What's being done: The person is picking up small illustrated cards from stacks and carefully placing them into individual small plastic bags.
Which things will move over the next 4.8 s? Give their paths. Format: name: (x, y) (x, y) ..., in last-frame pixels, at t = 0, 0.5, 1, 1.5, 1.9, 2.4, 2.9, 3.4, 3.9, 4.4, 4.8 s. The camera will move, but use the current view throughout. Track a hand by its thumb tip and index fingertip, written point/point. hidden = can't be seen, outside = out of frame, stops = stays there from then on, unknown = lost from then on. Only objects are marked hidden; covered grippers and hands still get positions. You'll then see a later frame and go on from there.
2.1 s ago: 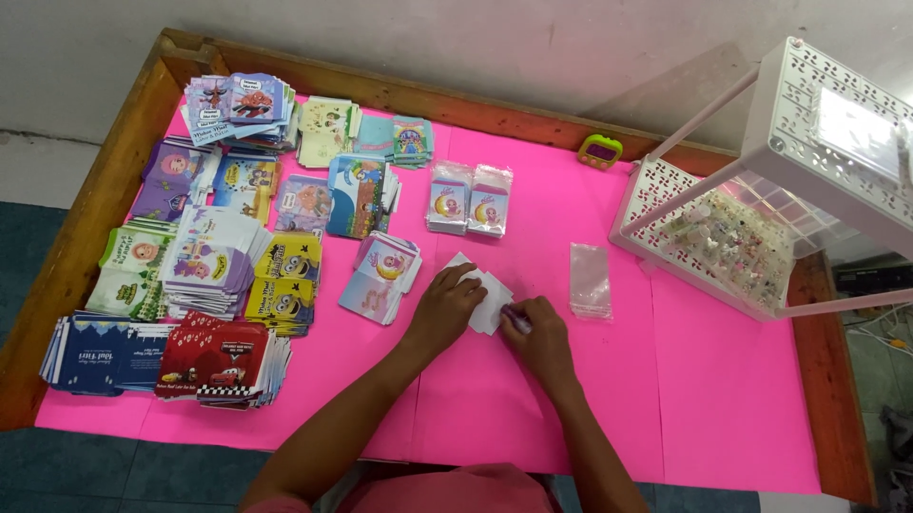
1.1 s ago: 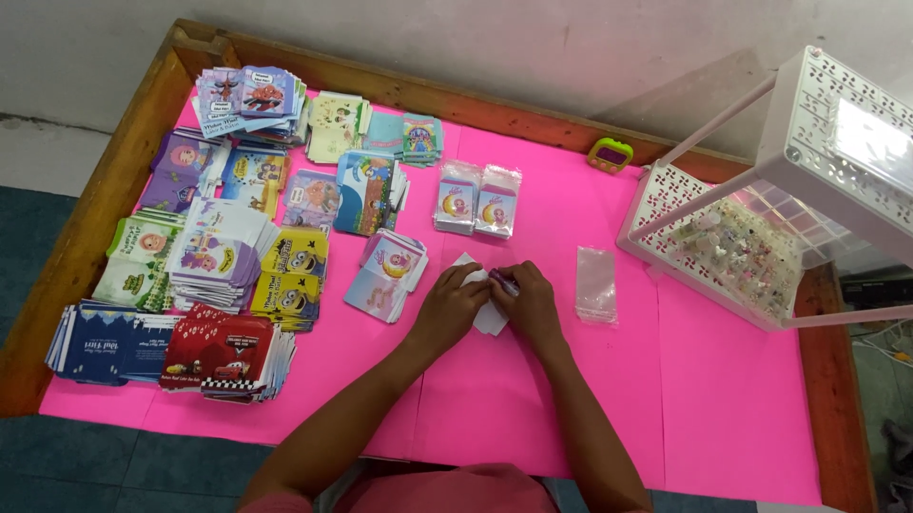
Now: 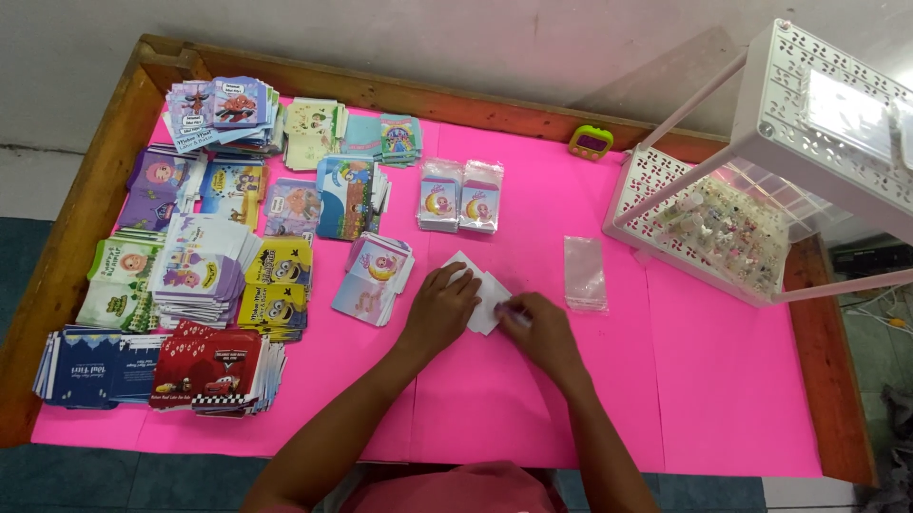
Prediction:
purple glue stick: (516, 316) (551, 245) (535, 241) stops
left hand: (478, 297)/(479, 283) (489, 325)/(493, 296) (473, 353)/(487, 302) (462, 334)/(488, 302) (460, 337)/(483, 304) (457, 336)/(485, 298) (455, 335)/(483, 299) (452, 336)/(481, 298) (452, 336)/(483, 300) (453, 336)/(485, 299) (479, 325)/(481, 301)
right hand: (499, 319)/(505, 306) (534, 243)/(551, 231) (521, 253)/(564, 223) (500, 310)/(504, 310) (474, 336)/(482, 350) (473, 338)/(485, 349) (511, 336)/(520, 347) (466, 340)/(477, 349) (508, 335)/(518, 346) (485, 338)/(495, 347) (506, 317)/(519, 306)

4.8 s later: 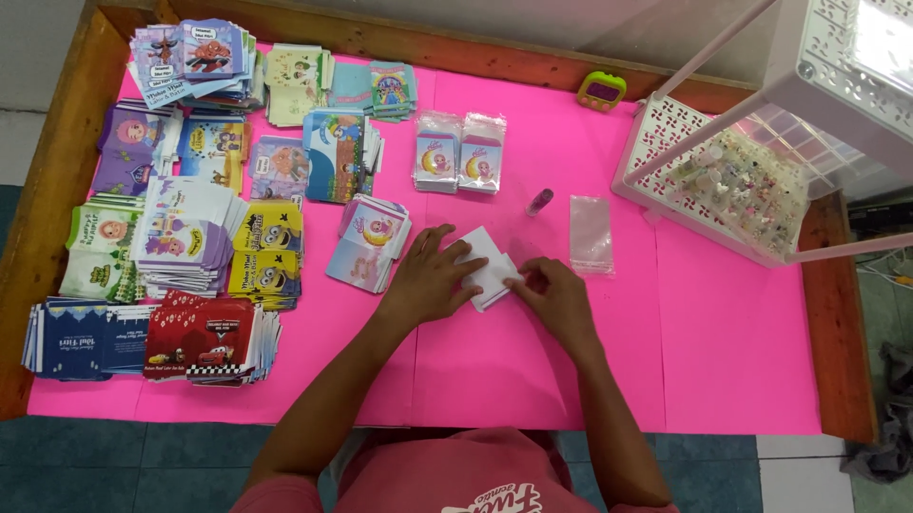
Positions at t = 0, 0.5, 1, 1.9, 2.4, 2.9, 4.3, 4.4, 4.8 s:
illustrated paper envelope with moon design and white inside: (485, 266) (488, 283) (489, 283) (487, 282) (489, 284) (492, 284) (494, 293) (491, 303) (477, 307)
left hand: (479, 291)/(481, 266) (492, 281)/(496, 256) (487, 279)/(487, 266) (484, 274)/(483, 267) (485, 273)/(483, 268) (492, 282)/(491, 266) (486, 276)/(487, 262) (487, 275)/(484, 263) (483, 268)/(482, 267)
right hand: (508, 283)/(521, 271) (501, 286)/(508, 262) (514, 282)/(515, 273) (511, 270)/(521, 287) (494, 264)/(506, 279) (527, 264)/(531, 278) (509, 268)/(512, 251) (505, 264)/(506, 244) (491, 267)/(489, 265)

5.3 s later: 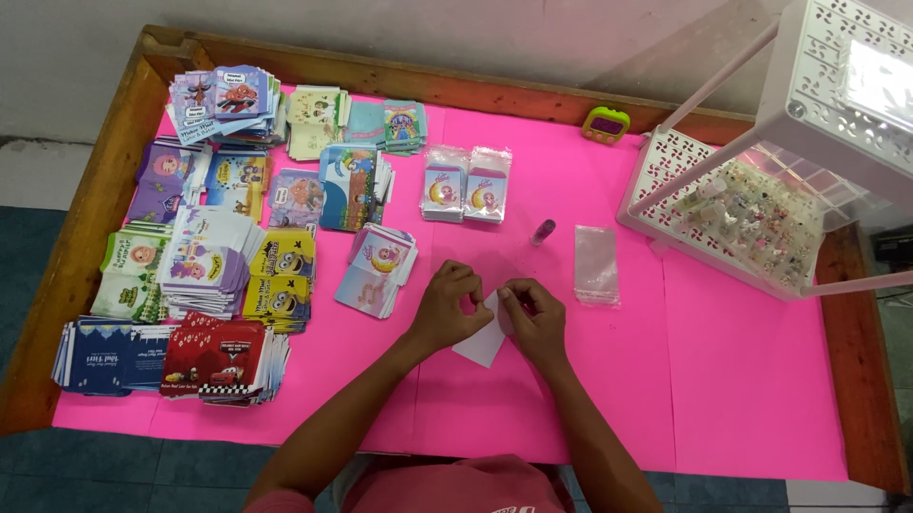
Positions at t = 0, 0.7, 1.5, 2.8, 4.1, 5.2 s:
illustrated paper envelope with moon design and white inside: (482, 332) (480, 330) (481, 332) (484, 284) (507, 271) (497, 261)
left hand: (481, 303)/(475, 305) (479, 302)/(473, 302) (482, 289)/(483, 287) (458, 271)/(461, 249) (486, 288)/(485, 269) (478, 279)/(475, 265)
right hand: (505, 288)/(503, 293) (502, 289)/(500, 292) (495, 298)/(493, 294) (510, 303)/(496, 292) (493, 300)/(531, 258) (553, 275)/(585, 256)

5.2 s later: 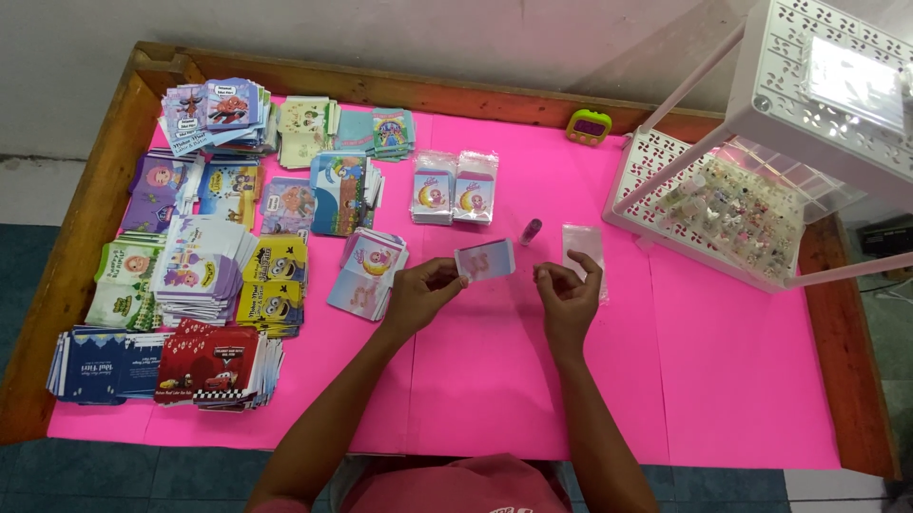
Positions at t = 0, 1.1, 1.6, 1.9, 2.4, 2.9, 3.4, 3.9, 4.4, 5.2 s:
illustrated paper envelope with moon design and white inside: (485, 261) (478, 317) (466, 279) (488, 278) (500, 273) (487, 270) (478, 314) (469, 305) (477, 285) (497, 278)
left hand: (467, 279)/(464, 266) (476, 290)/(477, 285) (450, 256)/(450, 259) (470, 273)/(463, 255) (480, 286)/(478, 281) (465, 278)/(465, 274) (476, 289)/(476, 283) (462, 281)/(463, 279) (451, 262)/(454, 264) (482, 285)/(478, 284)
right hand: (540, 273)/(571, 253) (483, 298)/(482, 298) (504, 282)/(502, 273) (489, 283)/(496, 289) (487, 292)/(511, 270) (545, 272)/(566, 260) (482, 296)/(479, 295) (482, 300)/(480, 302) (474, 299)/(479, 284) (485, 294)/(500, 278)

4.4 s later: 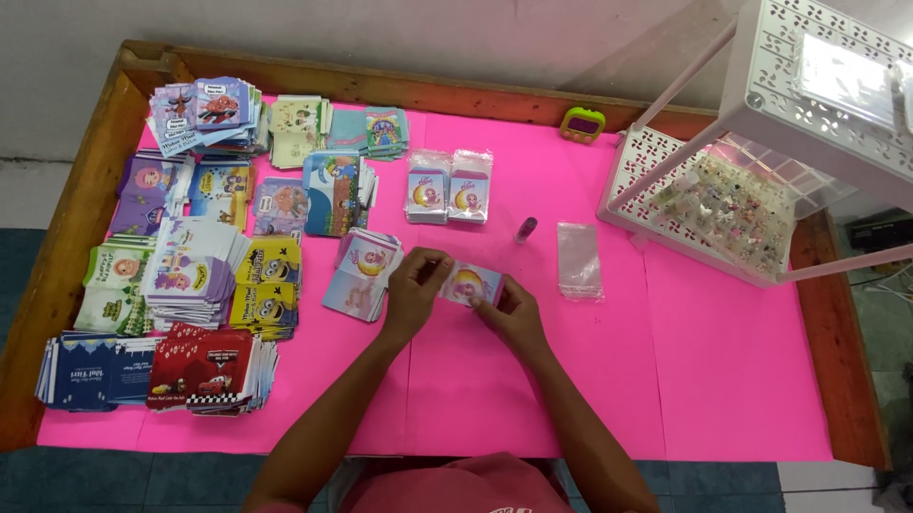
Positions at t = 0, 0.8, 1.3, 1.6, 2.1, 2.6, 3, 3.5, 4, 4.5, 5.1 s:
illustrated paper envelope with moon design and white inside: (472, 285) (492, 278) (474, 261) (481, 295) (464, 295) (471, 288) (478, 293) (485, 293) stops
small clear plastic bag: hidden hidden hidden hidden hidden hidden hidden (577, 258) (555, 279) (464, 265) (447, 265)
left hand: (447, 261)/(449, 264) (477, 284)/(473, 283) (460, 273)/(455, 276) (469, 294)/(466, 294) (455, 275)/(452, 275) (458, 280)/(456, 259) (464, 288)/(468, 282) (469, 299)/(478, 291) (481, 298)/(488, 282) (454, 271)/(449, 248) (446, 264)/(443, 256)
right hand: (469, 299)/(474, 283) (481, 294)/(495, 277) (518, 277)/(532, 270) (494, 286)/(492, 281) (486, 297)/(484, 297) (499, 290)/(498, 288) (585, 258)/(588, 251) (571, 269)/(578, 267) (550, 267)/(554, 265) (503, 282)/(504, 267) (481, 292)/(491, 273)

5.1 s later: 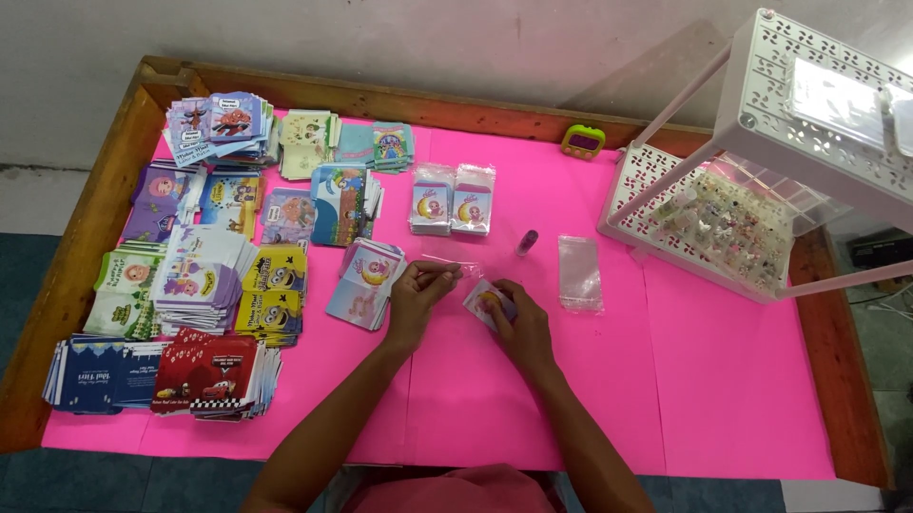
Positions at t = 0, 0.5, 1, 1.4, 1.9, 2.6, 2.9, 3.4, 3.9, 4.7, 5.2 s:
illustrated paper envelope with moon design and white inside: (489, 304) (499, 295) (502, 294) (495, 296) (488, 303) (476, 284) (480, 288) (486, 281) stops
small clear plastic bag: (451, 275) (442, 267) (452, 276) (456, 280) (456, 281) (452, 270) (459, 274) (484, 282) stops
left hand: (450, 274)/(447, 266) (457, 276)/(445, 256) (465, 279)/(467, 264) (469, 280)/(473, 267) (474, 293)/(480, 272) (468, 287)/(467, 271) (482, 291)/(481, 280) (464, 279)/(465, 270) stops
right hand: (483, 302)/(493, 284) (502, 293)/(511, 279) (503, 290)/(515, 277) (493, 294)/(509, 279) (490, 295)/(497, 286) (490, 298)/(506, 274) (489, 300)/(506, 272) (496, 293)/(515, 275) stops

